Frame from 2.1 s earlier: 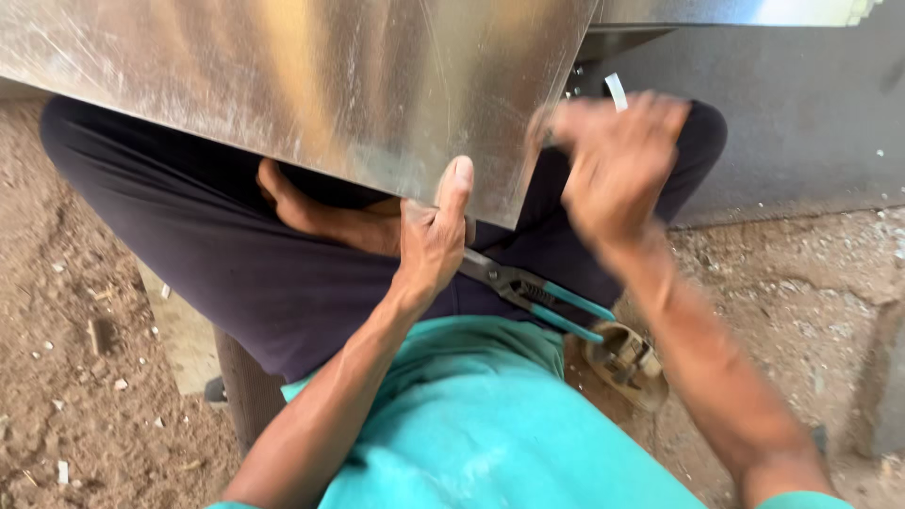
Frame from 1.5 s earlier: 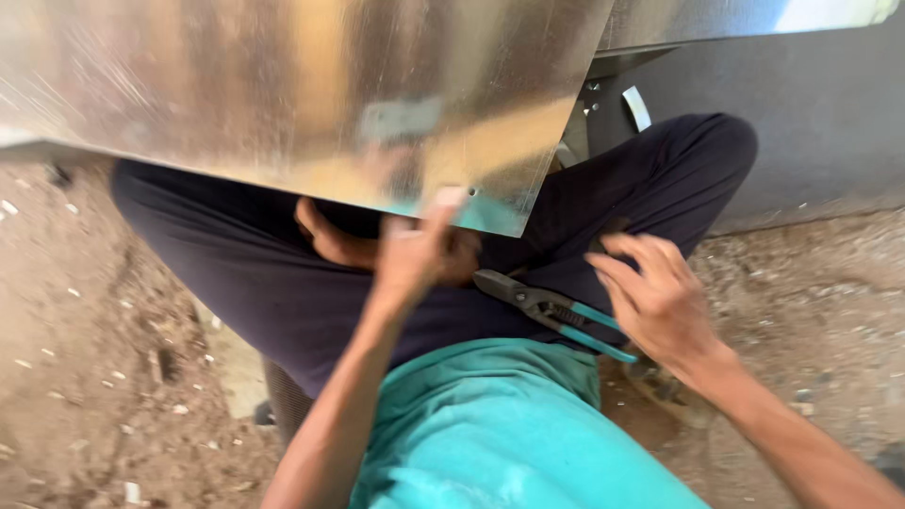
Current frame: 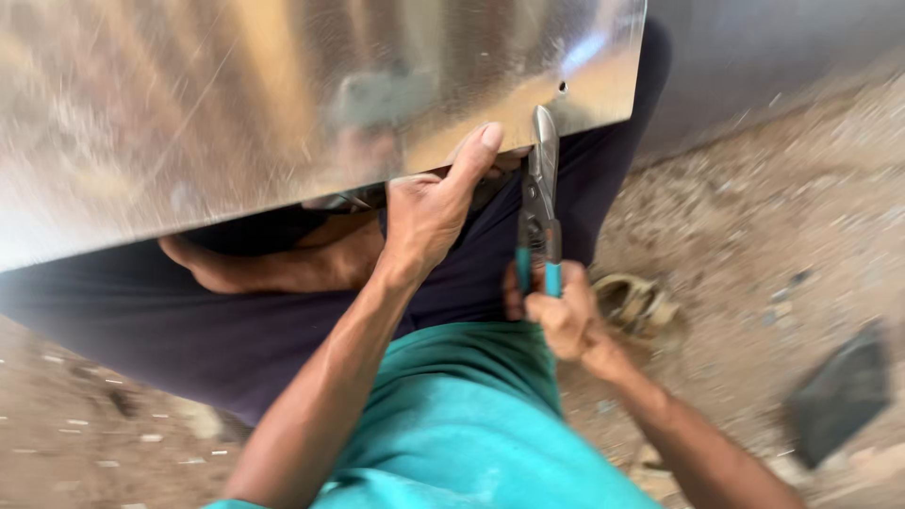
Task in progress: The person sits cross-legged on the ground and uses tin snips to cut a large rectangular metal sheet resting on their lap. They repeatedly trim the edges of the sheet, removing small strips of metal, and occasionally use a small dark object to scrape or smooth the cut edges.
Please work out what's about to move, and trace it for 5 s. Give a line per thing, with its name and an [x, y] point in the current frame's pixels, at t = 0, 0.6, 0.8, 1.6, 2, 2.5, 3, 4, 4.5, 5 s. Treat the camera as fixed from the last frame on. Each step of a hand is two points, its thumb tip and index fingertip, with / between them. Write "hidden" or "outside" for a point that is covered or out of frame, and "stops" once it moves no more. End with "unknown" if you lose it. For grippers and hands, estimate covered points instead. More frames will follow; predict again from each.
tin snips with teal handles: [539, 205] [434, 248] [382, 232] [389, 227] [389, 226] [418, 219] [348, 222] [414, 222] [473, 242] [465, 217]
large shiny metal sheet: [311, 99] [158, 132] [144, 142] [182, 157] [202, 173] [173, 144] outside [58, 175] [224, 111] [218, 110]
left hand: [495, 132]/[504, 129] [189, 270]/[183, 248] [209, 276]/[223, 265] [244, 280]/[267, 297] [280, 287]/[299, 291] [264, 278]/[188, 267] [56, 372]/[64, 339] [176, 257]/[176, 235] [414, 166]/[432, 162] [402, 168]/[414, 161]
right hand: [531, 303]/[509, 289] [503, 316]/[461, 284] [451, 308]/[411, 278] [439, 276]/[433, 276] [442, 270]/[439, 267] [491, 275]/[489, 271] [415, 276]/[380, 263] [429, 308]/[408, 281] [446, 333]/[423, 278] [447, 305]/[428, 284]

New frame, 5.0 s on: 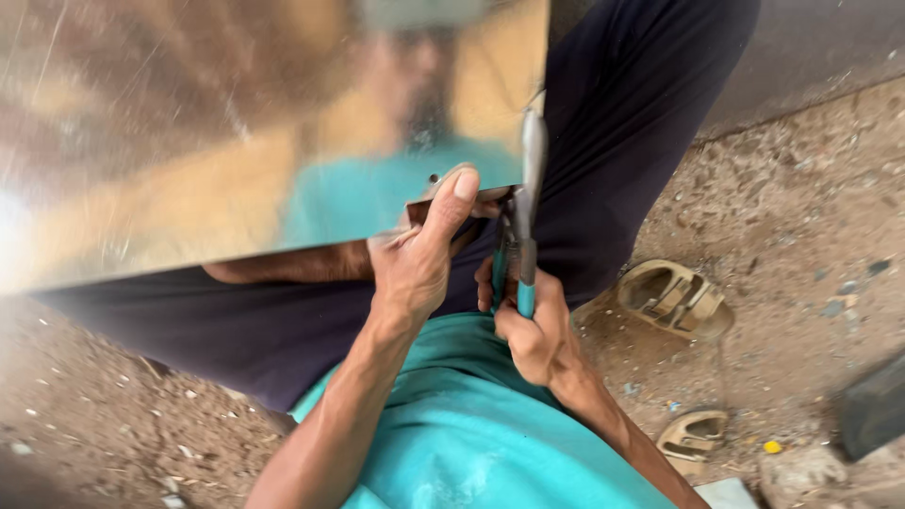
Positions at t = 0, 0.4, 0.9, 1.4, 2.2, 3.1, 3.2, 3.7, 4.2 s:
tin snips with teal handles: [522, 219] [490, 229] [422, 205] [460, 265] [405, 285] stops
large shiny metal sheet: [276, 127] [151, 219] [162, 220] [45, 206] outside hidden hidden hidden hidden
left hand: [466, 182]/[477, 171] [284, 272]/[259, 222] [207, 294]/[204, 253] [195, 246]/[200, 225] outside outside outside outside outside
right hand: [506, 318]/[485, 295] [520, 292]/[517, 284] [451, 264]/[446, 257] [497, 325]/[513, 311] outside/[367, 30] outside outside outside outside

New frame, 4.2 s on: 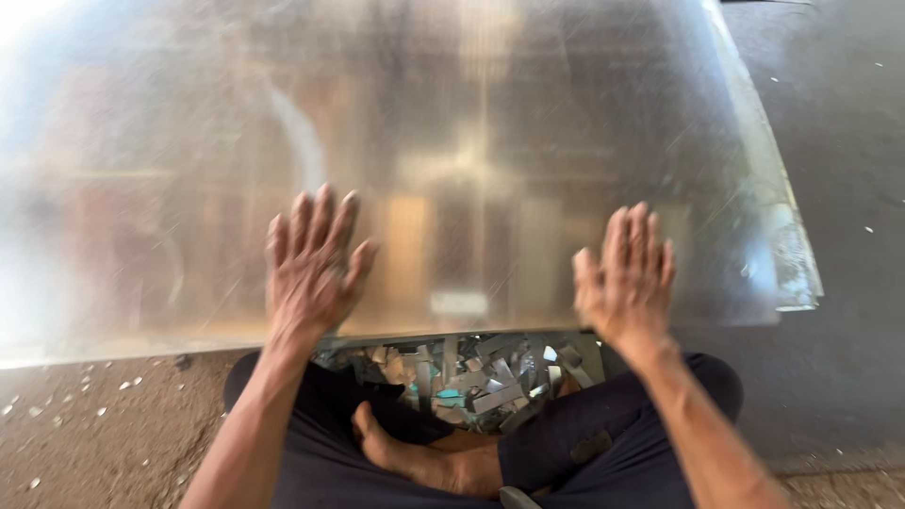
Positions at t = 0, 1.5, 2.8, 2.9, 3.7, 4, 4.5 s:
large shiny metal sheet: [389, 170] [493, 298] [499, 257] [496, 250] [562, 316] [558, 325] [561, 337]
small dark flat metal piece: [591, 444] hidden [666, 446] [665, 435] [797, 467] [786, 439] hidden
left hand: [369, 246]/[346, 194] [600, 358]/[671, 314] [363, 351]/[290, 296] [376, 352]/[303, 292] [652, 366]/[735, 335] [635, 369]/[715, 346] [647, 382]/[705, 347]
right hand: [582, 256]/[622, 211] [627, 464]/[626, 448] [658, 446]/[674, 444] [659, 434]/[674, 433] [812, 477]/[817, 457] [794, 444]/[803, 432] [720, 410]/[726, 402]

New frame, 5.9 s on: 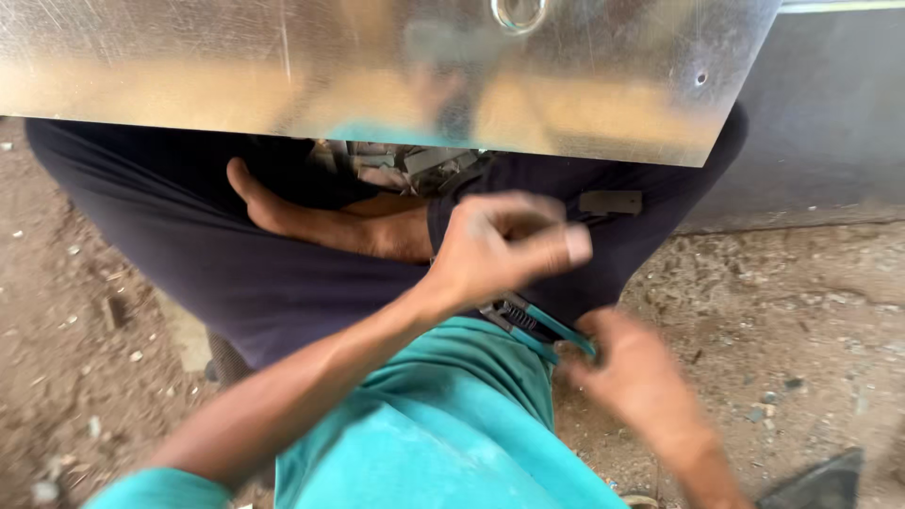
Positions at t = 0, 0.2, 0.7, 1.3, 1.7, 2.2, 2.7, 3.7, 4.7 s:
tin snips with teal handles: [530, 322] [500, 304] [528, 289] [487, 253] [511, 275] [509, 262] [500, 255] [578, 267] [545, 344]
large shiny metal sheet: [396, 71] [433, 99] [330, 152] [327, 166] [270, 126] [349, 123] [331, 134] [383, 73] [287, 117]
left hand: [577, 249]/[561, 217] [521, 103]/[535, 92] [332, 268]/[324, 219] [313, 269]/[319, 226] [421, 194]/[419, 161] [476, 183]/[484, 170] [458, 203]/[463, 192] [538, 163]/[539, 147] [383, 193]/[386, 165]
right hand: [559, 365]/[581, 314] [550, 370]/[560, 327] [586, 355]/[558, 319] [542, 299]/[535, 294] [506, 369]/[476, 325] [481, 340]/[467, 316] [464, 316]/[455, 304] [525, 335]/[513, 281] [558, 391]/[544, 362]

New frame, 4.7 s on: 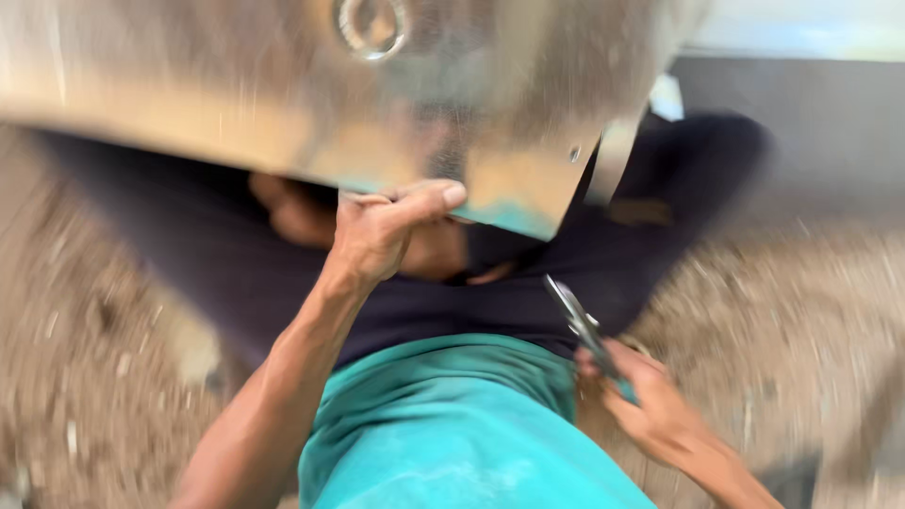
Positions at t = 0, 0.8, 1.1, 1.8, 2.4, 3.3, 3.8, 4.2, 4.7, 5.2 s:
tin snips with teal handles: [588, 336] [508, 223] [474, 223] [568, 299] [550, 246] [575, 229] [527, 265] [547, 229] [540, 227] [542, 209]
large shiny metal sheet: [353, 92] [400, 115] [393, 117] [375, 121] [324, 72] [380, 72] [381, 96] [376, 105] [369, 99] [352, 90]
left hand: [455, 182]/[453, 150] [408, 218]/[378, 159] [416, 229]/[401, 180] [462, 163]/[455, 149] [470, 152]/[483, 139] [431, 140]/[452, 107] [403, 137]/[420, 127] [410, 144]/[457, 152] [450, 142]/[463, 123] [532, 132]/[542, 117]
right hand: [599, 383]/[584, 353] [583, 268]/[578, 265] [558, 262]/[549, 258] [584, 366]/[569, 360] [513, 328]/[493, 294] [539, 307]/[524, 295] [559, 348]/[533, 318] [575, 309]/[557, 282] [530, 329]/[514, 291] [472, 282]/[472, 282]

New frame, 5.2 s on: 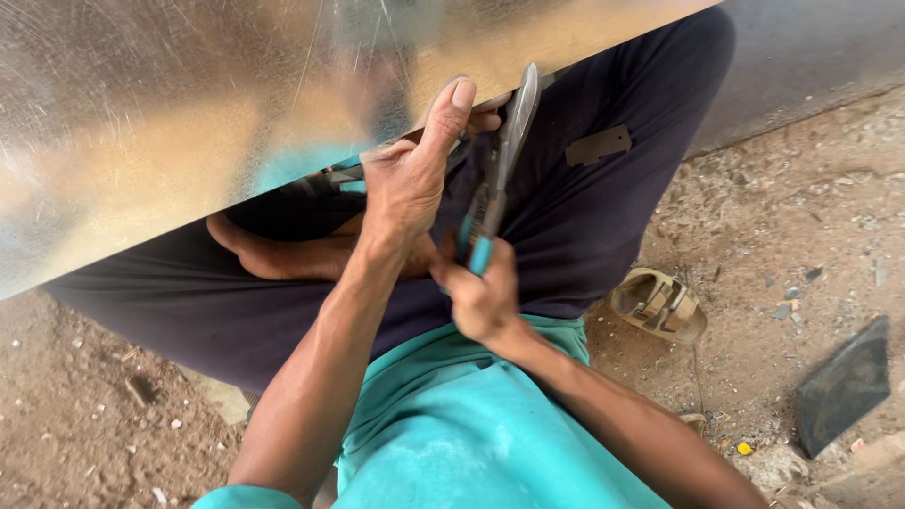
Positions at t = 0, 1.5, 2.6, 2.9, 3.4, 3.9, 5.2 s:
tin snips with teal handles: [498, 177] [450, 244] [421, 234] [455, 215] [536, 292] [511, 333] [511, 333]
large shiny metal sheet: [269, 99] [184, 185] [209, 236] [240, 216] [179, 179] [231, 122] [251, 138]
small dark flat metal piece: [598, 146] [598, 146] [598, 146] [598, 146] [598, 146] [598, 146] [536, 102]
left hand: [464, 99]/[474, 83] [283, 163]/[296, 159] [391, 170]/[391, 145] [439, 156]/[448, 140] [394, 118]/[395, 92] [7, 291]/outside [403, 195]/[411, 196]
right hand: [448, 267]/[448, 267] [521, 288]/[502, 283] [460, 319]/[446, 302] [473, 286]/[470, 281] [586, 317]/[593, 288] [426, 112]/[423, 98] [536, 125]/[542, 104]

